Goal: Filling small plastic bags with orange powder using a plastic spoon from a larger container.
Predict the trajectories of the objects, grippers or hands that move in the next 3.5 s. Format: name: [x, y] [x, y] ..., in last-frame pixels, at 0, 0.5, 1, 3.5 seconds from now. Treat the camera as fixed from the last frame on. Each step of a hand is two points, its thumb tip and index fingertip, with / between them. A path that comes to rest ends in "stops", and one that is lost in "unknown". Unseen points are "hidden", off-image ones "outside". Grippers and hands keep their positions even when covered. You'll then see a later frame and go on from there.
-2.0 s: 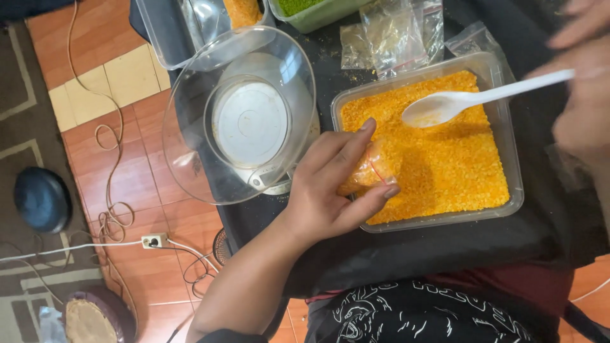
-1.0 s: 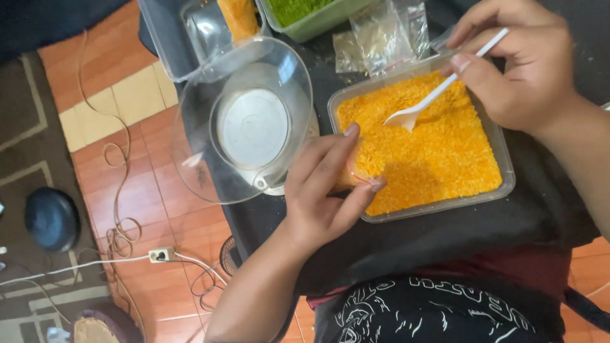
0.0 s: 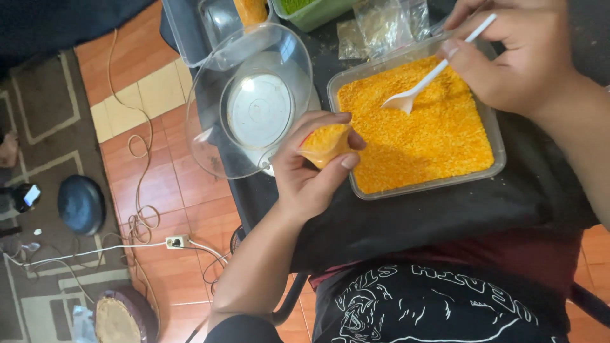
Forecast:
small zip bag of orange powder: [325, 145] [246, 90] outside hidden
left hand: [354, 153]/[347, 123] [253, 84]/[249, 60] outside [419, 259]/[366, 143]
right hand: [442, 37]/[446, 47] [446, 39]/[453, 45] [448, 38]/[453, 44] [492, 134]/[478, 127]

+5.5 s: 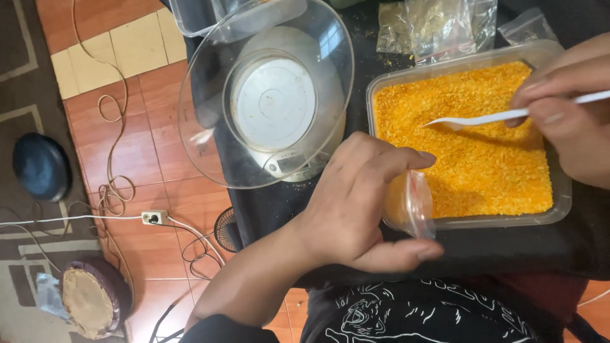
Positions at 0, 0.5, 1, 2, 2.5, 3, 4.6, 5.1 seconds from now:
white plastic spoon: [510, 114] [537, 133] [474, 205] [510, 131] [530, 88] [510, 86] hidden [495, 154]
small clear zip bag: [410, 203] [412, 182] [427, 188] [421, 194] [419, 185] [410, 177] [408, 171] [414, 166]
left hand: [435, 252]/[420, 160] [448, 217]/[420, 143] [454, 199]/[439, 149] [453, 221]/[428, 156] [448, 232]/[432, 136] [426, 214]/[421, 134] [437, 188]/[413, 126] [437, 185]/[418, 127]
right hand: [538, 98]/[515, 104] [599, 25]/[562, 67] [526, 203]/[501, 218] unknown

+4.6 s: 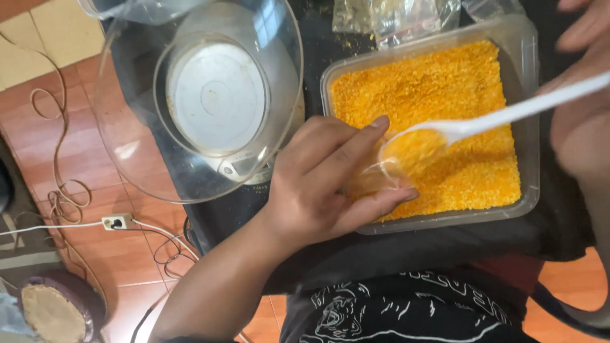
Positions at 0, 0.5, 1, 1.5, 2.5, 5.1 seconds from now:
white plastic spoon: hidden [466, 149] [484, 122] [497, 102] [497, 92] [508, 108]
small clear zip bag: [376, 176] [383, 170] [381, 171] [381, 168] [385, 165] [384, 161]

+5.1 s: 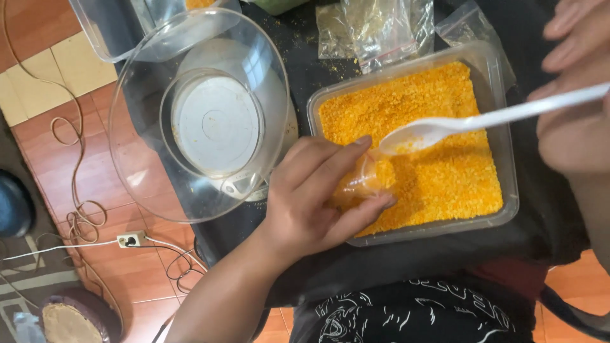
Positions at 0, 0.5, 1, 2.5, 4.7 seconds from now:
white plastic spoon: [486, 120] hidden hidden [488, 94] [480, 124]
small clear zip bag: [364, 179] [358, 170] [360, 200] [369, 167] [370, 166]
left hand: [389, 198]/[363, 142] [378, 190]/[355, 140] [380, 212]/[359, 164] [388, 187]/[365, 139] [387, 188]/[365, 137]

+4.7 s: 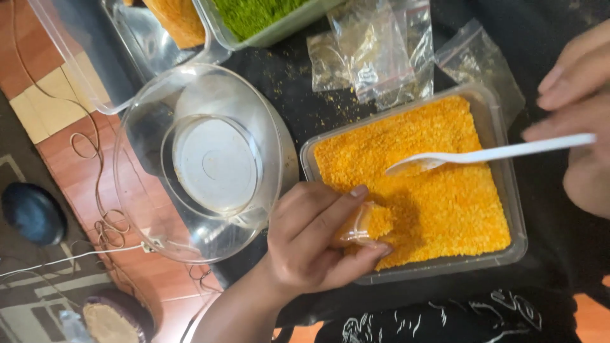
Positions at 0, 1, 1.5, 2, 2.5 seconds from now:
white plastic spoon: [486, 154] [453, 124] [466, 120] [511, 113] [487, 120]
small clear zip bag: [366, 225] [366, 194] [370, 198] [372, 206] [370, 200]
left hand: [383, 247]/[359, 194] [391, 200]/[360, 159] [398, 206]/[370, 163] [396, 218]/[371, 169] [393, 217]/[366, 170]
right hand: [559, 152]/[525, 135] [494, 98]/[467, 97] [505, 110]/[479, 96] outside/[561, 107] [522, 100]/[501, 96]

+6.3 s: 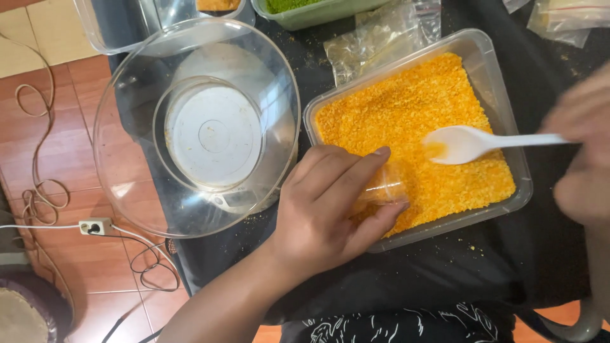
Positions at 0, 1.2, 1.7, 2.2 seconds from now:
white plastic spoon: [500, 142] [488, 148] [491, 148] [511, 134]
right hand: [602, 147]/[565, 141] [578, 138]/[533, 144] [568, 149]/[525, 149] outside/[572, 144]

